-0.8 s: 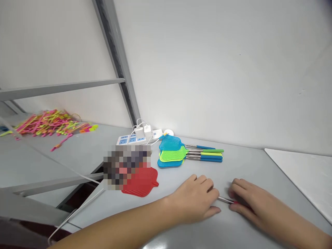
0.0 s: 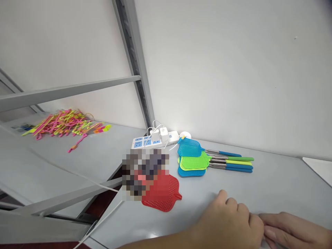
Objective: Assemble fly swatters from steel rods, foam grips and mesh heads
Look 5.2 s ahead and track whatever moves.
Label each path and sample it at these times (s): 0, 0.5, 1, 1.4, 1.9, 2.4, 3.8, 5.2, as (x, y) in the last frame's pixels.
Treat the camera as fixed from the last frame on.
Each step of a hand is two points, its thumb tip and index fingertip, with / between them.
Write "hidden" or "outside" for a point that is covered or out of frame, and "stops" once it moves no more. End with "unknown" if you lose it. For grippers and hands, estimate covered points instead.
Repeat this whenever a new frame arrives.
bare steel rod: hidden hidden (224, 185) (229, 195) (239, 205) stops
red foam grip: hidden (274, 241) (276, 235) (234, 203) (238, 210) stops
green mesh swatter head: (195, 163) (195, 163) (195, 163) (195, 163) (195, 163) (194, 158) outside (162, 197)
steel rod with green grip: (232, 158) (232, 158) (232, 158) (232, 158) (232, 158) (232, 159) outside (216, 199)
left hand: (250, 224)/(245, 225) (251, 245)/(242, 238) (212, 187)/(209, 194) (221, 196)/(220, 195) (227, 207)/(224, 201) (228, 194)/(220, 189) (192, 225)/(186, 224) (166, 222)/(169, 202)

